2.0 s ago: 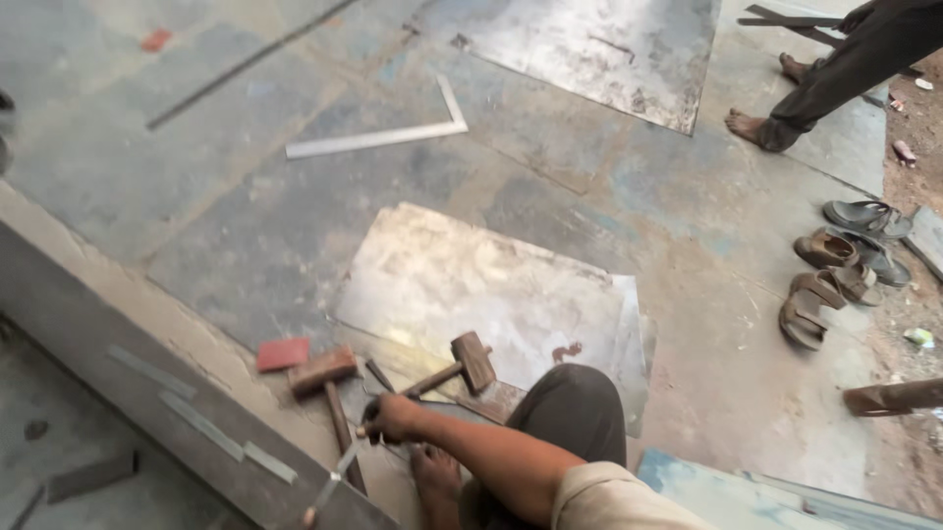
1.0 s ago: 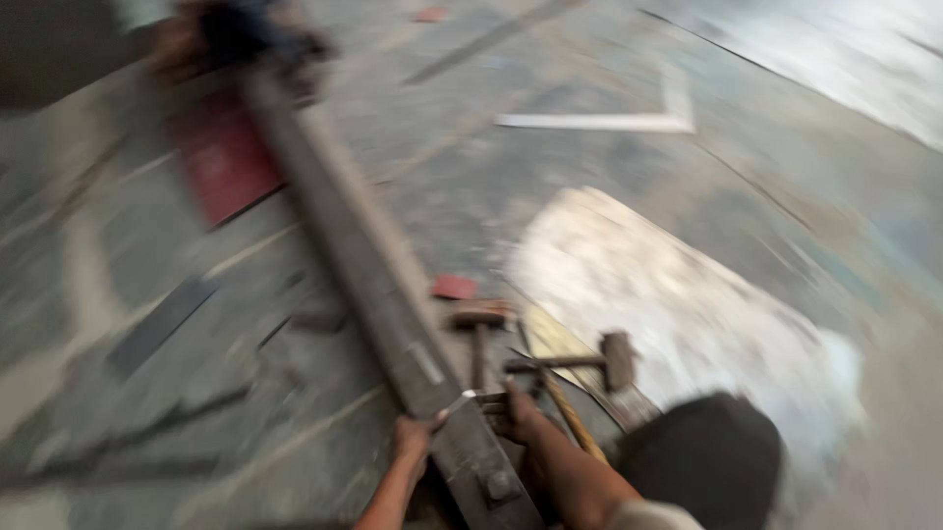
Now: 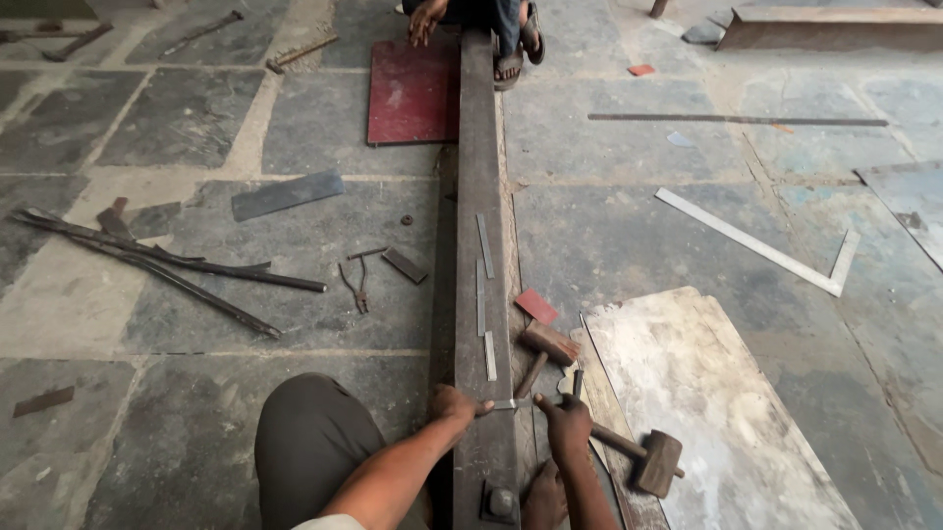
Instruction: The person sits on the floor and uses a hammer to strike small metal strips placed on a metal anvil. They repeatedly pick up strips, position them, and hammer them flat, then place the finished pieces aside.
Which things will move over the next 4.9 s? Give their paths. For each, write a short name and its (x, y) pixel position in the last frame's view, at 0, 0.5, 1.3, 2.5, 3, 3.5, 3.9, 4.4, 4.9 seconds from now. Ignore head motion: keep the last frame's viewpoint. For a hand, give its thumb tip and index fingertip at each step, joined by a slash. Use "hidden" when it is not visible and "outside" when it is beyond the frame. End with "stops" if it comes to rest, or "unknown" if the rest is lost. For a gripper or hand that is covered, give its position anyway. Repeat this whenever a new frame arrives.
short steel chisel: hidden hidden hidden hidden hidden (494, 414) (468, 422) (462, 422) hidden
thin metal strip: (505, 403) (501, 408) (506, 400) (506, 401) (503, 407) (504, 411) (479, 445) stops
short metal strip piece: hidden hidden hidden hidden (572, 344) (541, 417) (493, 433) (490, 449) (493, 446)
left hand: (490, 408)/(444, 395) (492, 405)/(464, 396) (494, 399)/(456, 387) (493, 401)/(469, 397) (491, 394)/(458, 393) (488, 411)/(487, 397) (481, 433)/(460, 432) (484, 436)/(459, 432) (492, 446)/(456, 438)
right hand: (538, 398)/(550, 412) (529, 395)/(523, 410) (523, 392)/(519, 407) (531, 395)/(516, 416) (563, 359)/(561, 374) (550, 430)/(546, 429) (500, 453)/(503, 445) (525, 445)/(529, 437) (581, 472)/(597, 475)

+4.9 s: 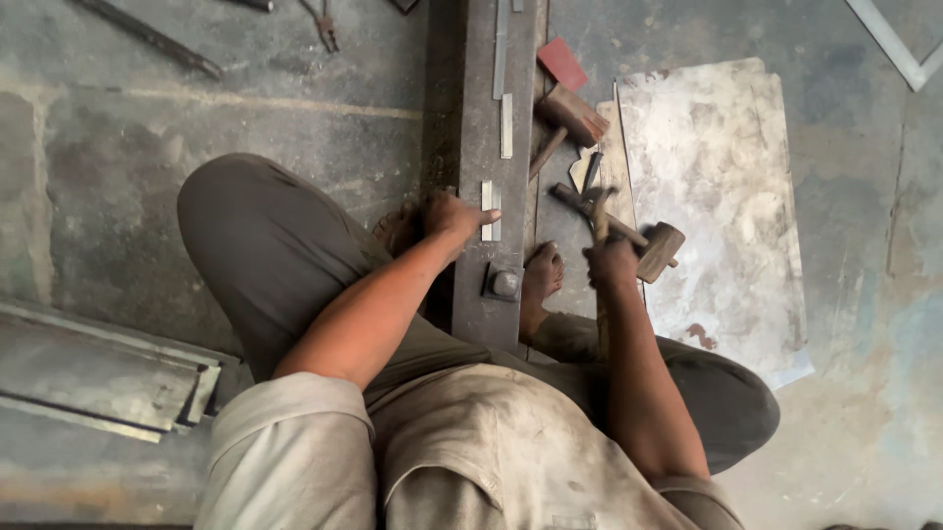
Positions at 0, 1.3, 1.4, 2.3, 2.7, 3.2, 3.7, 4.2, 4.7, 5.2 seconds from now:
ball-peen hammer with pale wooden handle: (601, 243) (568, 205) (558, 195) (557, 218) (593, 221) (578, 255) (551, 240) stops
short steel chisel: hidden hidden hidden hidden hidden hidden (464, 176) (481, 123) (476, 69) (417, 87)
thin metal strip: (486, 211) (485, 215) (486, 211) (488, 214) (489, 208) (482, 191) (483, 189) (492, 137) stops
short metal strip piece: (497, 215) (494, 219) (497, 215) (499, 220) (500, 212) (499, 217) (493, 180) (504, 133) stops
thin metal strip: (500, 47) (500, 47) (500, 47) (500, 47) (500, 47) (500, 47) (500, 47) (500, 47) (504, 22) (469, 46)
left hand: (497, 215)/(456, 203) (498, 216)/(464, 205) (499, 217)/(467, 205) (499, 219)/(468, 218) (496, 209)/(459, 194) (503, 208)/(454, 186) (483, 185)/(464, 186) (497, 132)/(481, 132) (509, 81)/(467, 70) (444, 94)/(440, 91)
right hand: (582, 246)/(596, 248) (550, 230)/(553, 214) (552, 229)/(557, 214) (560, 239)/(567, 226) (574, 234)/(582, 227) (556, 228)/(580, 213) (497, 216)/(501, 196) (501, 162)/(510, 158) (509, 158)/(520, 161) (515, 159)/(525, 157)

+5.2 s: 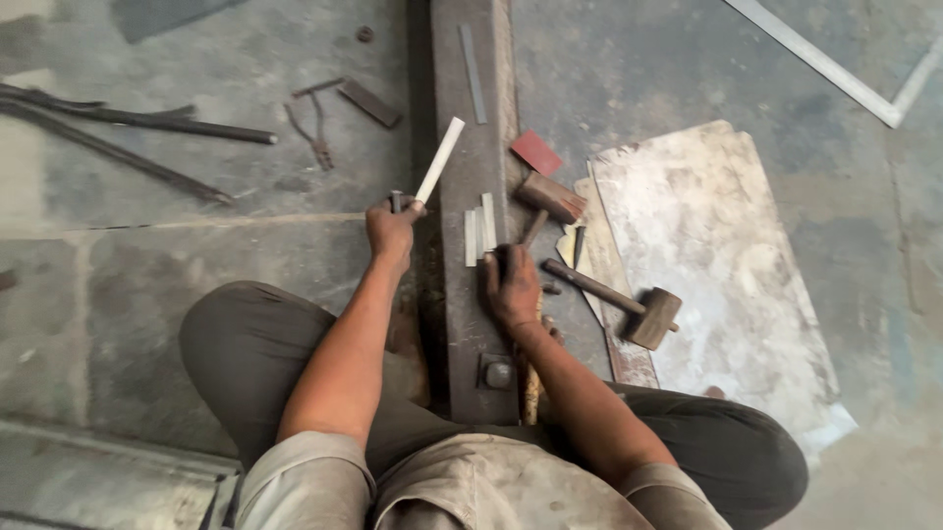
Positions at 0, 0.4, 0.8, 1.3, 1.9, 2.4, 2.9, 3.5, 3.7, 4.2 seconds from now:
ball-peen hammer with pale wooden handle: (532, 371) (532, 371) (532, 371) (532, 371) (554, 352) (603, 420) (523, 398) outside outside (549, 333)
short steel chisel: (396, 202) (417, 261) (392, 245) (442, 276) (456, 276) (472, 281) (474, 285) (462, 273) (469, 278) (469, 277)
thin metal strip: (439, 162) (479, 280) (471, 283) (482, 297) (482, 292) (477, 289) stops
left hand: (422, 204)/(418, 202) (431, 276)/(428, 272) (391, 219)/(389, 224) (462, 288)/(459, 279) (471, 291)/(465, 277) (475, 291)/(469, 269) (475, 293)/(471, 273) (472, 286)/(463, 267) (476, 291)/(467, 266) (467, 283)/(469, 265)
right hand: (491, 257)/(502, 253) (546, 260)/(530, 266) (514, 305)/(515, 299) (534, 323)/(551, 331) (546, 320)/(552, 333) (633, 335)/(611, 342) (558, 353)/(573, 363) (656, 408)/(659, 403) outside (560, 336)/(577, 327)

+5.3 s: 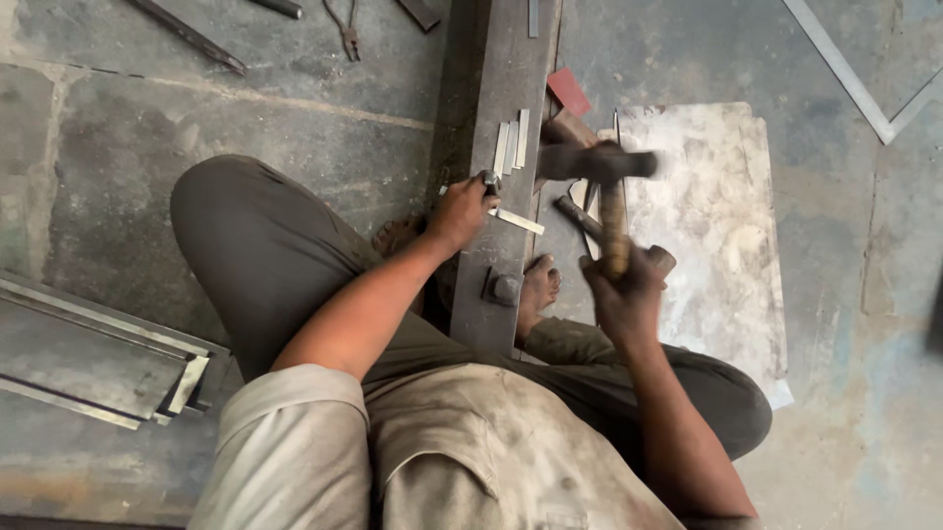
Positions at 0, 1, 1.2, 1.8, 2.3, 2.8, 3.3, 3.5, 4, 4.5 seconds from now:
ball-peen hammer with pale wooden handle: (613, 233) (587, 255) (592, 245) (556, 249) (595, 248) (594, 220) stops
short steel chisel: (491, 184) (491, 188) (498, 233) (492, 261) stops
thin metal strip: (495, 212) (495, 214) (488, 211) (500, 215) (516, 211) (518, 212) (511, 218) (512, 212) (529, 215) (535, 220)
left hand: (498, 199)/(490, 187) (500, 205)/(491, 190) (492, 242)/(481, 229) (463, 206)/(451, 200) (486, 213)/(459, 193) (487, 213)/(472, 197) (482, 220)/(463, 203) (484, 215)/(465, 194) (507, 218)/(509, 192) (526, 223)/(522, 215)
right hand: (591, 263)/(604, 251) (587, 267)/(599, 256) (587, 261)/(600, 247) (571, 263)/(575, 253) (577, 269)/(593, 250) (569, 238)/(576, 203) (546, 239)/(559, 209) (543, 225)/(554, 202) (545, 227)/(547, 222) (557, 232)/(555, 232)

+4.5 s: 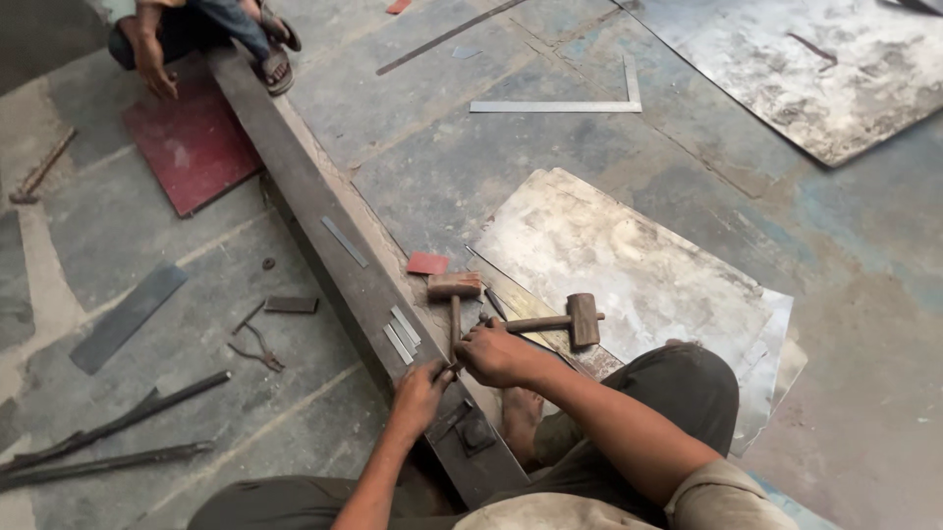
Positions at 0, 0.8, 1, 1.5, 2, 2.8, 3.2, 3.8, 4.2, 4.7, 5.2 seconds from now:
ball-peen hammer with pale wooden handle: (488, 325) (488, 325) (488, 325) (488, 325) (488, 325) (488, 325) (488, 325) (488, 325) (488, 325) (488, 325) (506, 354)
thin metal strip: (452, 367) (441, 386) (448, 387) (448, 384) (451, 366) (464, 370) (485, 366) (492, 357) (459, 372) (426, 387) (433, 394)
left hand: (449, 374)/(445, 370) (430, 391)/(444, 386) (431, 398)/(446, 397) (438, 392)/(440, 399) (441, 373)/(440, 376) (463, 369)/(458, 364) (474, 372)/(483, 375) (475, 366)/(487, 372) (447, 377)/(450, 374) (431, 390)/(414, 394) (427, 385)/(392, 391)
right hand: (467, 362)/(469, 363) (452, 377)/(453, 388) (463, 379)/(467, 393) (459, 381)/(470, 377) (456, 362)/(472, 361) (473, 358)/(481, 353) (483, 356)/(489, 365) (489, 347)/(490, 353) (476, 358)/(475, 356) (436, 380)/(442, 372) (482, 355)/(491, 341)

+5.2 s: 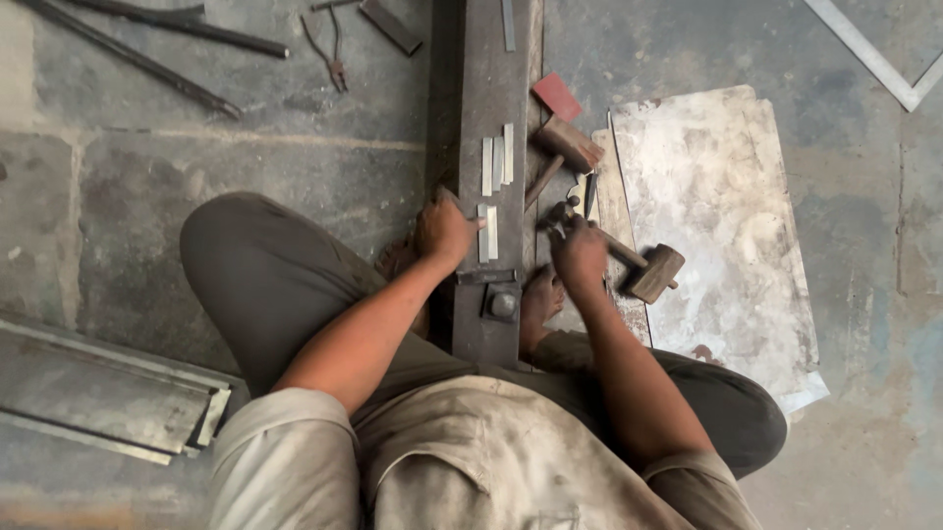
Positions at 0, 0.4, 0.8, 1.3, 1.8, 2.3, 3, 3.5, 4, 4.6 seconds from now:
ball-peen hammer with pale wooden handle: (579, 258) (593, 240) (551, 246) (554, 240) (536, 241) (557, 247) (576, 235) (576, 274) stops
thin metal strip: (482, 234) (481, 233) (480, 239) (484, 238) (487, 242) (486, 237) (457, 203) (468, 145) (477, 160) (480, 150)
short metal strip piece: (492, 233) (493, 232) (492, 239) (497, 238) (498, 243) (498, 239) (468, 210) (483, 151) stops
thin metal strip: (508, 25) (508, 25) (508, 25) (508, 25) (508, 25) (508, 25) (508, 25) (508, 25) (508, 25) outside
left hand: (485, 224)/(447, 202) (492, 241)/(462, 232) (493, 244)/(462, 241) (498, 243)/(464, 244) (500, 242)/(463, 235) (497, 242)/(464, 239) (470, 213)/(452, 212) (486, 154)/(462, 148) (475, 153)/(470, 140) (481, 150)/(473, 140)
right hand: (548, 234)/(565, 228) (576, 249)/(593, 245) (558, 257)/(568, 245) (564, 259)/(570, 241) (550, 259)/(556, 251) (567, 261)/(575, 253) (578, 261)/(586, 250) (563, 262)/(567, 270) (545, 131)/(556, 129) (543, 51)/(549, 55)

